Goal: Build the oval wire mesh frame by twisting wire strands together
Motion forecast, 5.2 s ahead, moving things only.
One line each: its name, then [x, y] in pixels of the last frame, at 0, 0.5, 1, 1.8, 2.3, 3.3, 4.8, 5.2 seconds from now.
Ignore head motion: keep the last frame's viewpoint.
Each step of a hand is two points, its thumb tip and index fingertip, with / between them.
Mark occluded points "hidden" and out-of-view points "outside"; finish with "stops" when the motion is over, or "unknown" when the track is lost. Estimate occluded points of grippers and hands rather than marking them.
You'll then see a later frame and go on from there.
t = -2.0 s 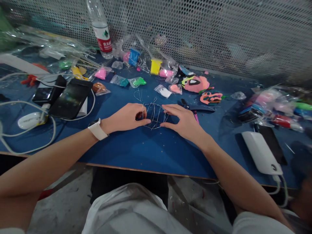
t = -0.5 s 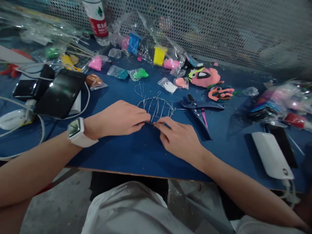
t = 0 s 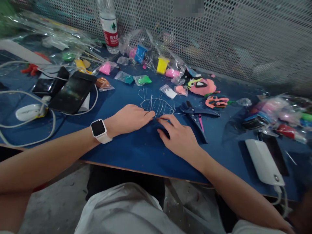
oval wire mesh frame: [157, 109] [159, 113] [159, 114] [152, 132] [154, 129] stops
dark blue wire stripper pliers: [195, 114] [195, 114] [195, 114] [195, 114] [195, 114] [189, 105] [188, 99] [188, 100]
left hand: [149, 117]/[147, 118] [151, 121]/[149, 124] [151, 124]/[147, 126] [136, 99]/[142, 96] [136, 101]/[141, 95] unknown
right hand: [160, 128]/[157, 121] [162, 128]/[161, 122] [162, 127]/[157, 124] [157, 146]/[165, 148] [164, 126]/[174, 136] [188, 112]/[190, 104] [190, 100]/[181, 98] [191, 101]/[181, 98]

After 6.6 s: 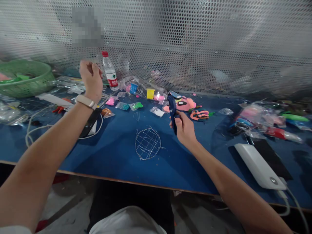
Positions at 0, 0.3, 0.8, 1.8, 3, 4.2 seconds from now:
dark blue wire stripper pliers: [173, 113] [175, 112] [168, 115] [171, 114] [161, 127] [160, 129]
thin wire strand: hidden [131, 90] [145, 109] [148, 113] [148, 124] [149, 128]
right hand: [175, 116]/[170, 114] [179, 111]/[171, 116] [172, 120]/[165, 121] [173, 118]/[170, 121] [161, 129]/[161, 134] [159, 132]/[158, 133]

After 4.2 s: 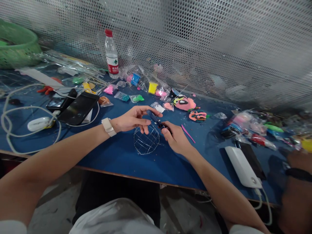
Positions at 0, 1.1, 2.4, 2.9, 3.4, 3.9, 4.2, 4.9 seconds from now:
dark blue wire stripper pliers: [161, 125] [160, 126] [164, 123] [165, 122] [174, 117] [168, 119] [166, 122] [166, 122]
thin wire strand: [151, 122] [152, 123] [156, 113] [156, 113] [149, 100] [148, 111] [160, 120] [165, 111]
left hand: [154, 124]/[160, 115] [154, 127]/[163, 114] [153, 116]/[153, 116] [151, 115]/[153, 115] [145, 102]/[148, 101] [140, 88]/[137, 90] [154, 111]/[152, 113] [144, 105]/[150, 106]
right hand: [161, 127]/[158, 129] [160, 129]/[158, 132] [172, 121]/[157, 132] [172, 119]/[160, 132] [176, 118]/[165, 123] [165, 121]/[170, 114] [169, 127]/[168, 119] [176, 116]/[173, 117]

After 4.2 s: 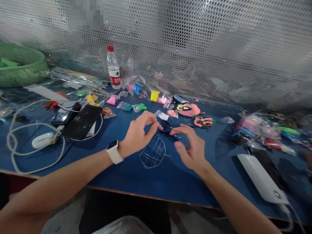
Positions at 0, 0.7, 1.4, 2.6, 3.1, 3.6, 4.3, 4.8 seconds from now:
oval wire mesh frame: [152, 151] [152, 151] [152, 151] [152, 151] [152, 151] [151, 151] [147, 127] [150, 131]
thin wire strand: [165, 132] [169, 121] [166, 126] [175, 138] [182, 140] [186, 125] [186, 135] [172, 130]
left hand: [158, 122]/[156, 124] [147, 115]/[153, 117] [156, 120]/[157, 124] [75, 233]/outside [118, 214]/[118, 222] [151, 132]/[151, 135] [134, 125]/[139, 120] [141, 130]/[142, 133]
right hand: [175, 139]/[173, 131] [181, 126]/[178, 126] [171, 133]/[169, 134] [177, 131]/[177, 132] [183, 128]/[183, 140] [181, 129]/[181, 141] [182, 132]/[173, 134] [177, 127]/[175, 128]

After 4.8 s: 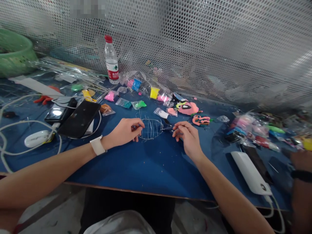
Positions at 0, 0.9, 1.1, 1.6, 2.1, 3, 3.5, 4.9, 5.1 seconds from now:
oval wire mesh frame: [150, 129] [145, 123] [151, 131] [152, 148] [153, 147] [153, 139] [152, 132] stops
thin wire strand: [173, 129] [176, 123] [177, 121] [176, 127] [178, 135] [179, 125] [173, 128] [160, 132] [159, 132]
left hand: [142, 129]/[143, 131] [137, 127]/[138, 130] [140, 131]/[140, 134] [141, 145]/[140, 148] [141, 146]/[144, 146] [140, 138]/[147, 134] [144, 134]/[142, 131] [145, 135]/[146, 137] [145, 134]/[145, 136]
right hand: [178, 125]/[176, 127] [181, 119]/[178, 120] [182, 119]/[177, 121] [176, 127]/[175, 122] [179, 132]/[182, 129] [180, 125]/[171, 121] [177, 123]/[175, 126] [163, 130]/[161, 131] [163, 130]/[161, 131]

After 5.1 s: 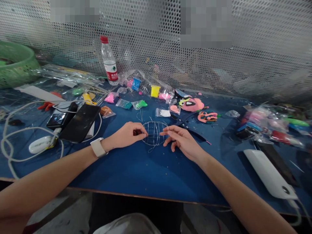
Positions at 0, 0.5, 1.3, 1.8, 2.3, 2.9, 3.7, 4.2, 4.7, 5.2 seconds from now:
oval wire mesh frame: [155, 133] [155, 134] [156, 136] [156, 138] [156, 139] [156, 142] stops
thin wire strand: [161, 132] [170, 135] [168, 142] [167, 144] [167, 146] stops
left hand: [147, 135]/[147, 137] [139, 136]/[138, 139] [143, 138]/[143, 141] [139, 138]/[141, 141] [140, 140]/[142, 143] [143, 143]/[142, 145] [143, 144]/[143, 146] [142, 148]/[143, 149] [142, 148]/[143, 150] [144, 150]/[144, 151]
right hand: [165, 130]/[163, 131] [169, 135]/[171, 137] [169, 143]/[168, 141] [172, 144]/[167, 146] [170, 149]/[168, 150] [169, 148]/[168, 149] [168, 145]/[170, 146] [169, 148]/[169, 149] stops

